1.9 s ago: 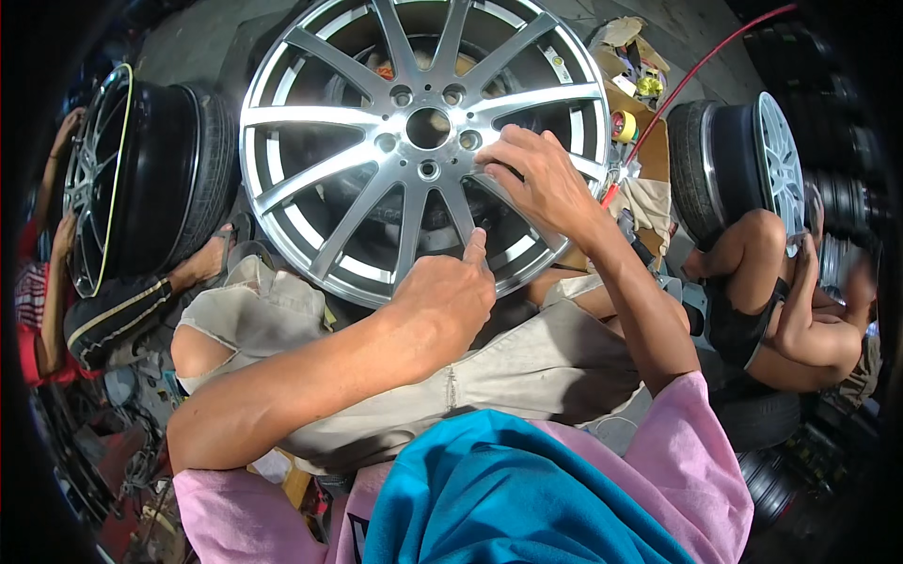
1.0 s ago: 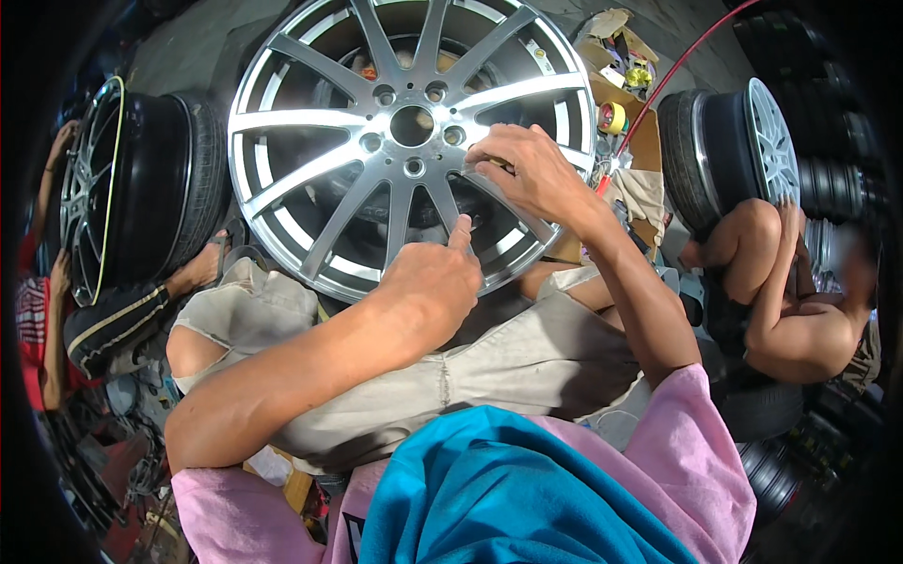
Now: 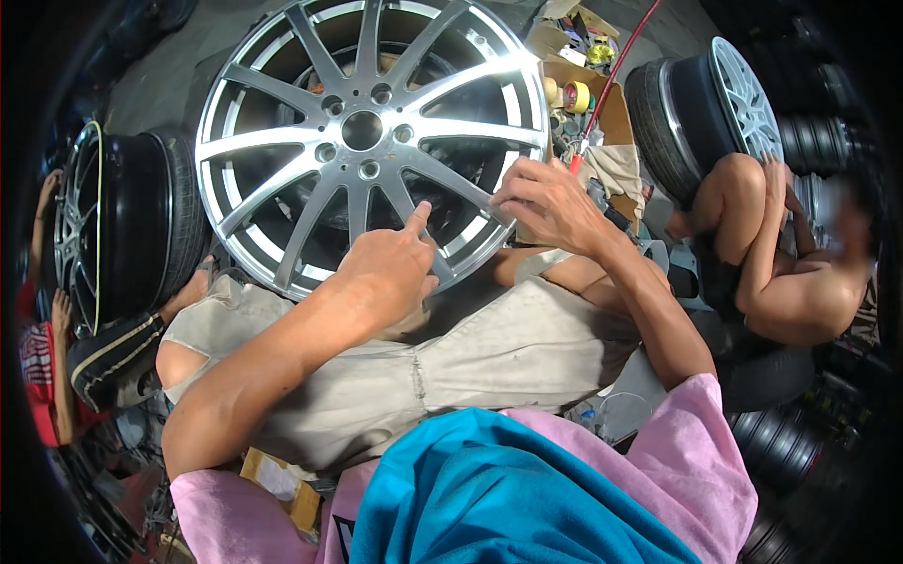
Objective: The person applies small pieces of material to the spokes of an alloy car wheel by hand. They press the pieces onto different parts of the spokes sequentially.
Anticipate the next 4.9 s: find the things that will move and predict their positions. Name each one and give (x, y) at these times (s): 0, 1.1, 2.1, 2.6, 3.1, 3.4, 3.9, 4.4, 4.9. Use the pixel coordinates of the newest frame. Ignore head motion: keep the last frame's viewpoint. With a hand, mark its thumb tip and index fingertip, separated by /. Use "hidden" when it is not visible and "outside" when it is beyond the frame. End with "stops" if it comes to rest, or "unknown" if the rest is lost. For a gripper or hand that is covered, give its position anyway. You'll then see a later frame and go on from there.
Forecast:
silver ten-spoke alloy wheel: (363, 133) (363, 133) (360, 132) (361, 121) (348, 135) stops
small blade with yellow taped handle: (501, 209) hidden hidden hidden hidden hidden hidden (562, 137) (575, 164)
left hand: (428, 285)/(411, 262) (431, 282)/(410, 264) (282, 117)/(255, 132) (283, 99)/(259, 106) (278, 148)/(250, 159) (282, 155)/(253, 169) (349, 193)/(316, 192) (368, 258)/(338, 244) (387, 392)/(365, 359)
right hand: (509, 211)/(503, 206) (521, 223)/(515, 218) (506, 194)/(510, 204) (518, 165)/(526, 168) (515, 128)/(524, 137) (539, 131)/(544, 142) (535, 140)/(549, 148) (542, 133)/(556, 141) (578, 162)/(567, 171)

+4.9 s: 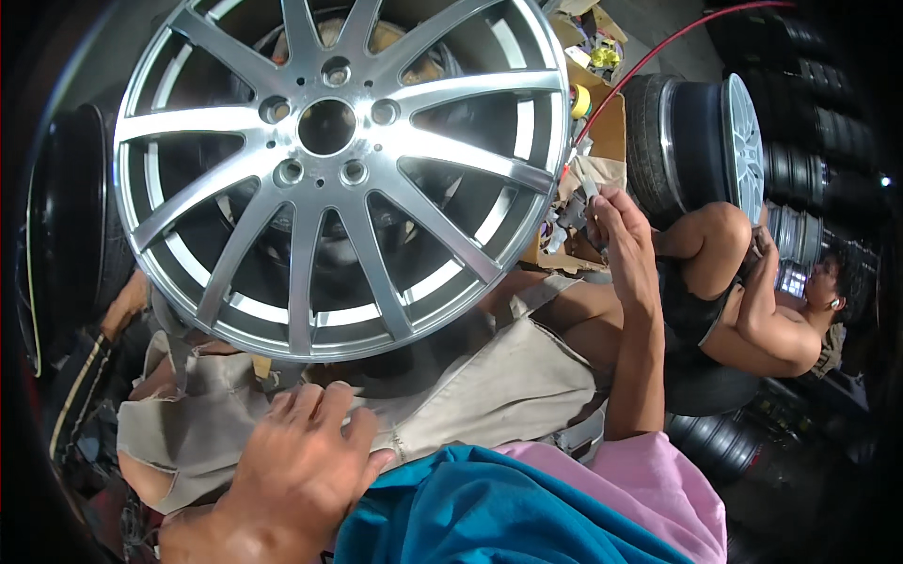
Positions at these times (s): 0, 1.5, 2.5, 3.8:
small blade with yellow taped handle: (594, 196) (543, 274) (500, 293) (488, 296)
left hand: (392, 469)/(361, 435) (451, 409)/(414, 392) (465, 383)/(442, 370) (479, 376)/(465, 362)
right hand: (598, 196)/(583, 201) (542, 282)/(537, 274) (492, 311)/(502, 282) (474, 318)/(497, 281)

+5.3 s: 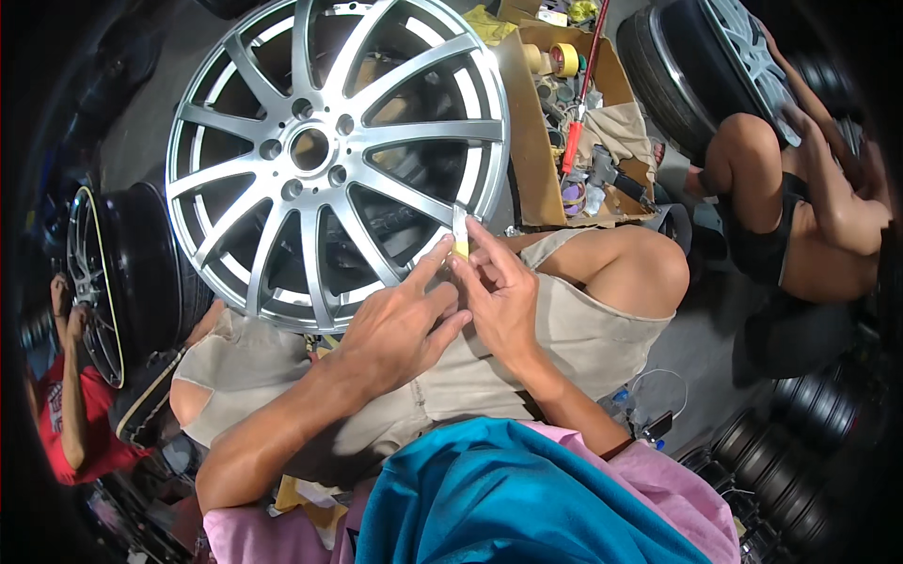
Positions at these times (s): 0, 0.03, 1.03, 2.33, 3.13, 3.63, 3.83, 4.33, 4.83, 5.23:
small blade with yellow taped handle: (460, 237) (457, 235) (401, 203) (403, 160) (390, 158) (419, 130) (462, 152) (485, 295) (504, 227) (523, 238)
left hand: (462, 321)/(444, 309) (459, 319)/(442, 308) (404, 297)/(394, 286) (397, 275)/(380, 271) (397, 279)/(382, 274) (390, 262)/(372, 256) (400, 246)/(385, 234) (452, 301)/(433, 312) (437, 385)/(424, 380) (446, 380)/(421, 373)
right hand: (454, 264)/(467, 223) (452, 261)/(464, 221) (398, 227)/(404, 184) (417, 175)/(399, 141) (412, 163)/(389, 147) (438, 140)/(417, 120) (478, 170)/(455, 131) (487, 312)/(482, 300) (509, 233)/(504, 227) (513, 239)/(510, 224)

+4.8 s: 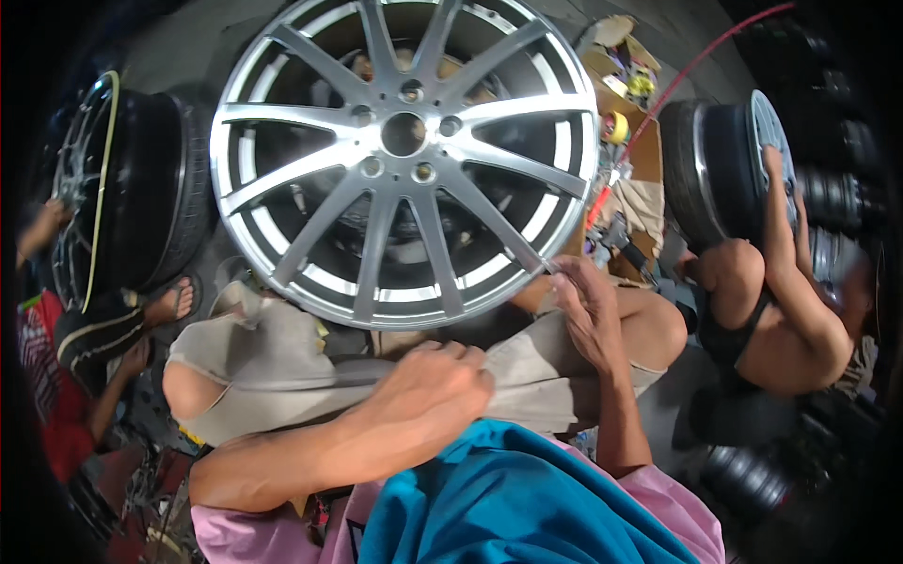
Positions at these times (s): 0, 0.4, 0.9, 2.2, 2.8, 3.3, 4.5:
small blade with yellow taped handle: (555, 271) (568, 285) (573, 269) (536, 322) (461, 215) (456, 205) (444, 206)
left hand: (483, 400)/(467, 393) (481, 396)/(458, 386) (513, 396)/(493, 377) (516, 323)/(507, 323) (464, 231)/(452, 247) (462, 236)/(451, 255) (465, 244)/(450, 246)
right hand: (560, 278)/(553, 270) (561, 284)/(560, 270) (572, 281)/(570, 264) (530, 333)/(525, 320) (463, 235)/(473, 204) (457, 230)/(464, 191) (455, 222)/(451, 195)

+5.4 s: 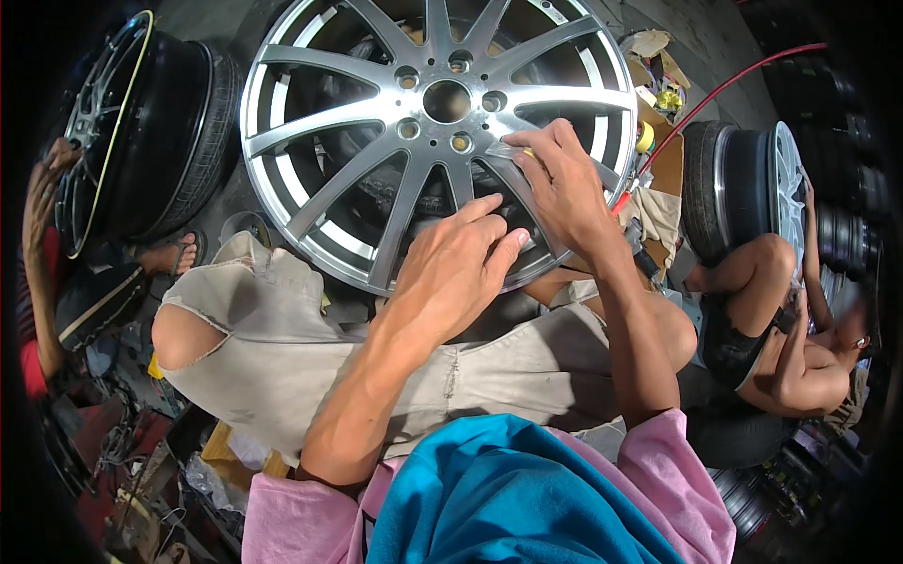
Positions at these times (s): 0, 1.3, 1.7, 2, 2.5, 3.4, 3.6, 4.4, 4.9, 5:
small blade with yellow taped handle: (516, 151) (529, 185) (539, 181) (549, 201) (561, 197) (557, 225) (559, 235) (560, 247) (554, 232) (555, 236)
left hand: (522, 237)/(487, 249) (509, 228)/(480, 237) (515, 229)/(479, 238) (517, 236)/(480, 246) (528, 256)/(490, 262) (536, 277)/(504, 279) (535, 277)/(503, 278) (534, 277)/(502, 277) (527, 276)/(501, 273) (526, 276)/(501, 272)
right hand: (529, 156)/(516, 140) (545, 189)/(530, 173) (538, 185)/(538, 176) (551, 205)/(554, 197) (559, 204)/(561, 195) (564, 228)/(567, 223) (567, 237)/(569, 233) (569, 248)/(570, 242) (566, 236)/(566, 233) (568, 238)/(568, 234)

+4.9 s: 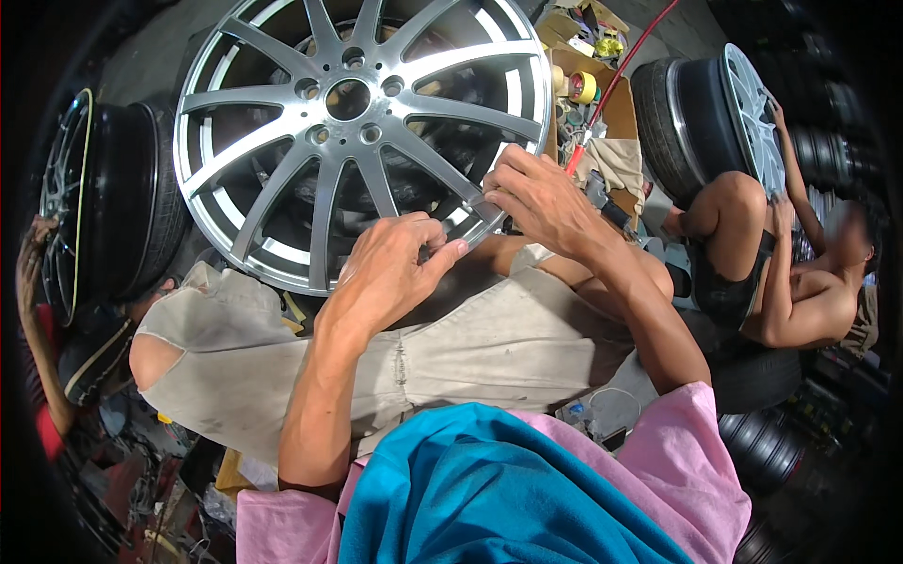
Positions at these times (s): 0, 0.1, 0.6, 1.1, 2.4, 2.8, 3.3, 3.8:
silver ten-spoke alloy wheel: (348, 100) (348, 100) (348, 100) (348, 100) (356, 86) (364, 94) stops
small blade with yellow taped handle: (484, 197) (487, 201) (485, 201) (496, 212) hidden hidden (539, 224) (502, 248)
left hand: (458, 247)/(435, 250) (457, 248)/(435, 250) (458, 249)/(433, 252) (456, 250)/(429, 252) (279, 120)/(248, 156) (289, 133)/(274, 184) (350, 159)/(298, 170) (475, 305)/(456, 289)
right hand: (496, 198)/(497, 196) (499, 201)/(500, 197) (498, 205)/(499, 198) (507, 212)/(506, 203) (518, 118)/(522, 130) (531, 100)/(551, 106) (538, 228)/(527, 215) (494, 263)/(503, 244)

